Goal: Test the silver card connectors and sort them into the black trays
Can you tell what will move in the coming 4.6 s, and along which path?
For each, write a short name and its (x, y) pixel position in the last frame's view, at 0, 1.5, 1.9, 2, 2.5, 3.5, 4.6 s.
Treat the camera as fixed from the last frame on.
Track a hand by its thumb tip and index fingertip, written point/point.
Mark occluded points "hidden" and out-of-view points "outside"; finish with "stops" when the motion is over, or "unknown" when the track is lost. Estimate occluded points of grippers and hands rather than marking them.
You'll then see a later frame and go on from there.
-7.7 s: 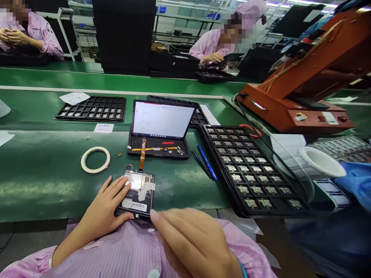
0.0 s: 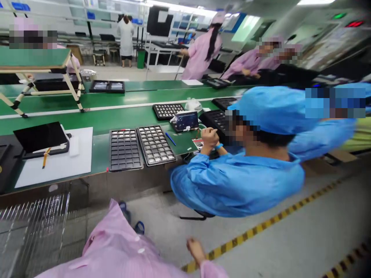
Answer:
black tray of silver connectors: (155, 144) hidden hidden hidden (157, 135) (162, 135) (165, 131)

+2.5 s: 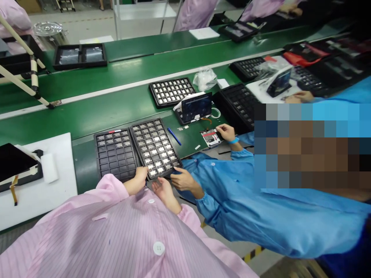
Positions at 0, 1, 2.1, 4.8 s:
black tray of silver connectors: (155, 148) (162, 151) (165, 144) hidden
left hand: (147, 164)/(147, 164) (153, 167)/(154, 168) (131, 160)/(133, 160) unknown
right hand: (158, 175)/(156, 176) (164, 171)/(161, 170) (152, 191)/(149, 190) unknown

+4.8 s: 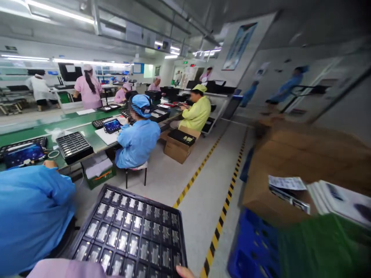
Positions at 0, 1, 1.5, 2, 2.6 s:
black tray of silver connectors: hidden (202, 125) (176, 117) (160, 112) (155, 116)

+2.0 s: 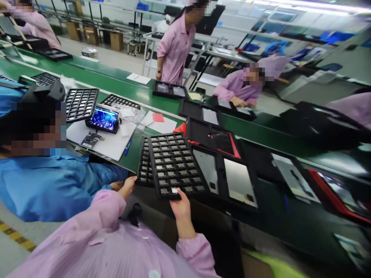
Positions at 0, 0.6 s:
black tray of silver connectors: (176, 164) (166, 157)
right hand: (176, 187)/(175, 185) (169, 175)/(166, 175)

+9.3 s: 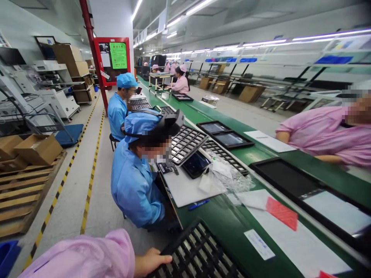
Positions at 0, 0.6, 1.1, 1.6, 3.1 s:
black tray of silver connectors: (197, 259) outside (32, 220) (33, 160) (61, 112)
left hand: (171, 258)/(171, 265) (71, 267)/(69, 270) (14, 206)/(23, 217) (13, 160)/(21, 166) (54, 112)/(56, 113)

